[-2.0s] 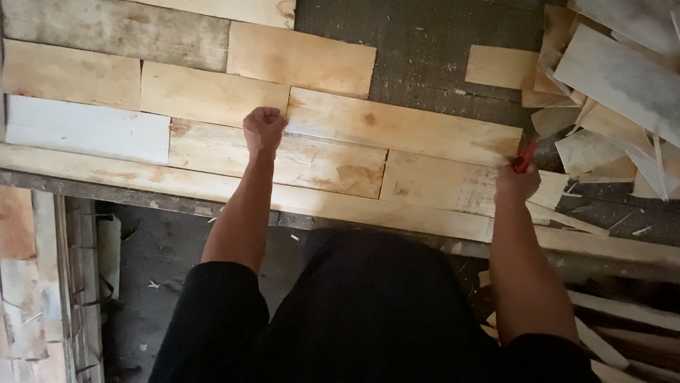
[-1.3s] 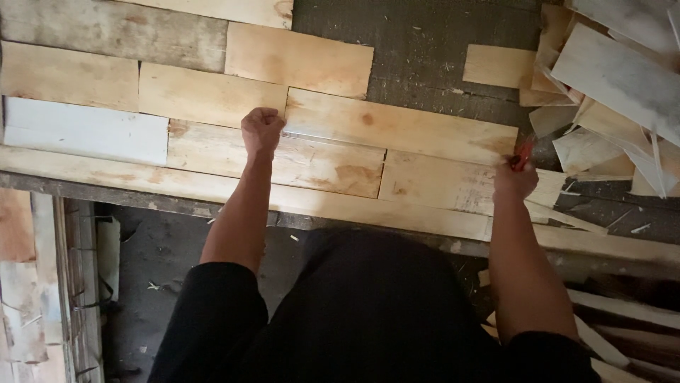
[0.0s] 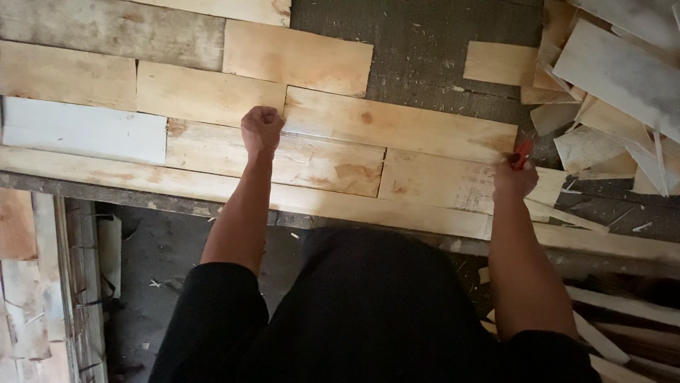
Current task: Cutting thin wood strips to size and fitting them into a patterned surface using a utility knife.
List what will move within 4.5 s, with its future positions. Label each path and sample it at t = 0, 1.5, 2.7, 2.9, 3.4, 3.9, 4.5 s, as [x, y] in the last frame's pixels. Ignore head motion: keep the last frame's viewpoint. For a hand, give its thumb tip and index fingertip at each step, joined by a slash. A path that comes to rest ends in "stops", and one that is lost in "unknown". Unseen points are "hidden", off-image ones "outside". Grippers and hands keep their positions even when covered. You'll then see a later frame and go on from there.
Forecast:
red utility knife: [522, 155] [541, 161] [525, 182] [530, 167] [522, 152] [523, 150] [529, 136]
right hand: [502, 156]/[511, 155] [526, 159]/[536, 159] [510, 184]/[516, 182] [516, 172]/[528, 165] [506, 162]/[511, 159] [508, 160]/[515, 156] [512, 145]/[523, 138]

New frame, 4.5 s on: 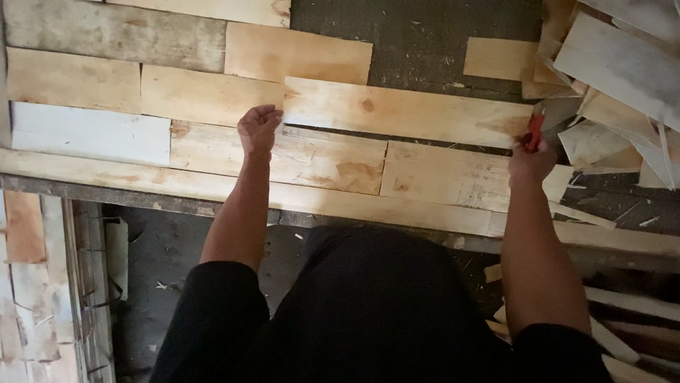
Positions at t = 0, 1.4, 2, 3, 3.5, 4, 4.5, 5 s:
red utility knife: [533, 132] [524, 137] [526, 135] [525, 138] [525, 139] [541, 170] [518, 202] [545, 207]
left hand: [279, 117]/[273, 107] [280, 118]/[277, 109] [280, 119]/[278, 109] [280, 120]/[276, 109] [278, 116]/[274, 107] [334, 133]/[331, 125] [391, 180]/[391, 148] [395, 186]/[393, 154]
right hand: [516, 142]/[527, 135] [508, 149]/[524, 141] [509, 148]/[522, 141] [507, 148]/[522, 141] [511, 149]/[524, 143] [526, 169]/[536, 172] [503, 205]/[511, 202] [536, 211]/[545, 207]

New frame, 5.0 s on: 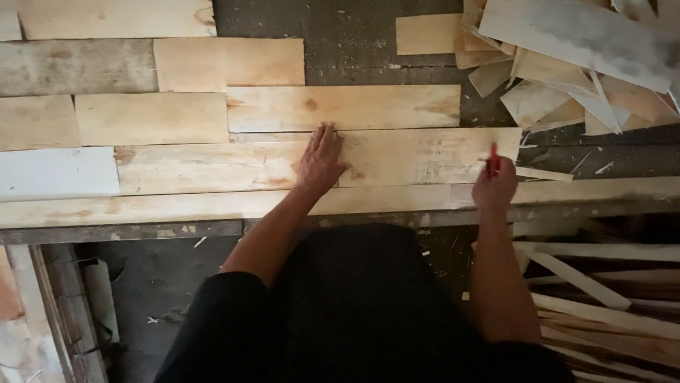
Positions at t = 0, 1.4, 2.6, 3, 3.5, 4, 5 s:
red utility knife: [493, 161] [465, 110] [367, 128] [357, 148] [391, 152] [368, 140] [369, 142]
long pale wood strip with a knot: [344, 107] [353, 100] [337, 110] [328, 111] stops
left hand: [348, 167]/[340, 136] [358, 159]/[345, 125] [281, 124]/[285, 104] [289, 133]/[282, 102] [305, 133]/[299, 101] stops
right hand: [486, 166]/[494, 161] [458, 121]/[468, 112] [360, 140]/[369, 129] [348, 161]/[361, 144] [377, 161]/[392, 151] [370, 153]/[369, 129] [372, 154]/[371, 132]

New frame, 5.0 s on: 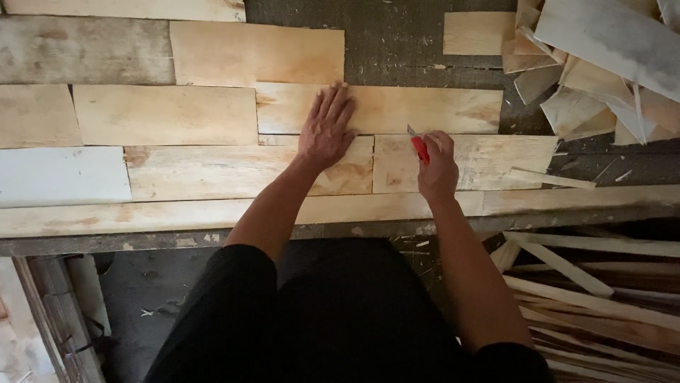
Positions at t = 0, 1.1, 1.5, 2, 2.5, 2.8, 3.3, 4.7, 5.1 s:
red utility knife: [420, 147] [492, 130] [493, 131] [525, 146] [548, 145] [547, 144] [546, 140] [343, 108] [341, 107]
left hand: [357, 130]/[352, 98] [356, 129]/[348, 97] [355, 129]/[348, 96] [354, 136]/[350, 98] [365, 183]/[366, 151] [367, 183]/[369, 150] [367, 180]/[368, 148] [337, 128]/[329, 99] [338, 126]/[328, 98]
right hand: [421, 160]/[424, 137] [477, 141]/[494, 119] [477, 139]/[489, 119] [509, 155]/[522, 141] [532, 155]/[550, 143] [529, 153]/[544, 146] [531, 151]/[553, 141] [341, 124]/[351, 94] [340, 124]/[349, 93]

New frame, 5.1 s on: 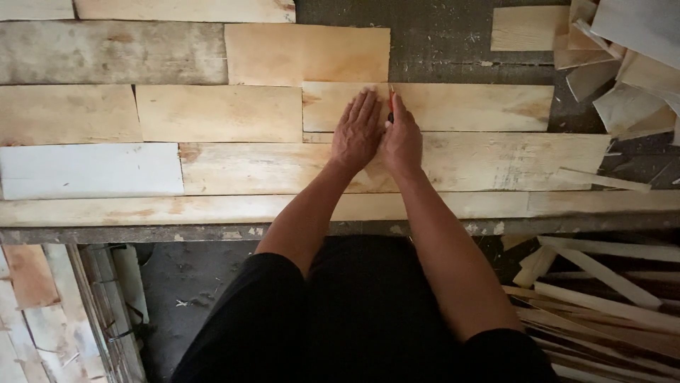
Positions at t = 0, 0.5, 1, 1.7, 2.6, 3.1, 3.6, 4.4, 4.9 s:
red utility knife: [391, 105] [391, 103] [391, 105] [396, 104] [393, 104] [389, 98] [388, 106] [428, 84] [374, 80]
long pale wood strip with a knot: [427, 107] [427, 106] [426, 106] [428, 105] [427, 107] [424, 103] [423, 103] [432, 97] [441, 94]
right hand: [389, 123]/[400, 92] [394, 118]/[398, 88] [397, 115]/[398, 86] [397, 119]/[406, 87] [391, 120]/[400, 88] [391, 114]/[397, 83] [388, 122]/[394, 94] [433, 106]/[440, 85] [396, 84]/[385, 69]

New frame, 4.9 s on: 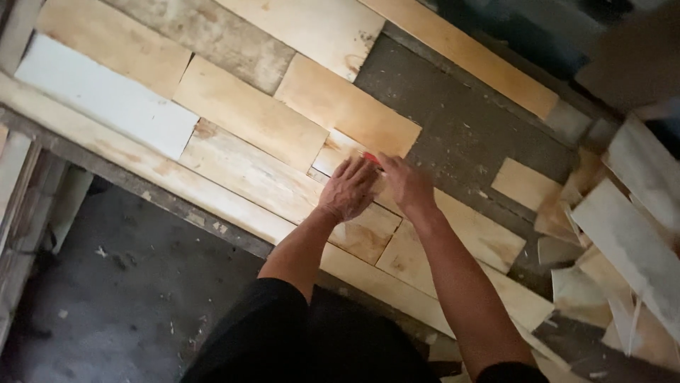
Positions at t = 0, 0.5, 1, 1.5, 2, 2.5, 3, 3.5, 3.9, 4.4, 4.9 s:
red utility knife: [372, 160] [349, 140] [350, 143] [353, 143] [355, 144] [357, 146] [363, 151] [374, 158] [381, 160] [390, 166] [403, 174]
right hand: [387, 172]/[384, 156] [368, 161]/[358, 134] [368, 159]/[359, 134] [368, 152]/[359, 134] [372, 164]/[365, 140] [374, 168]/[370, 148] [380, 169]/[375, 149] [393, 170]/[385, 152] [397, 173]/[392, 157] [403, 180]/[399, 163] [417, 184]/[412, 168]

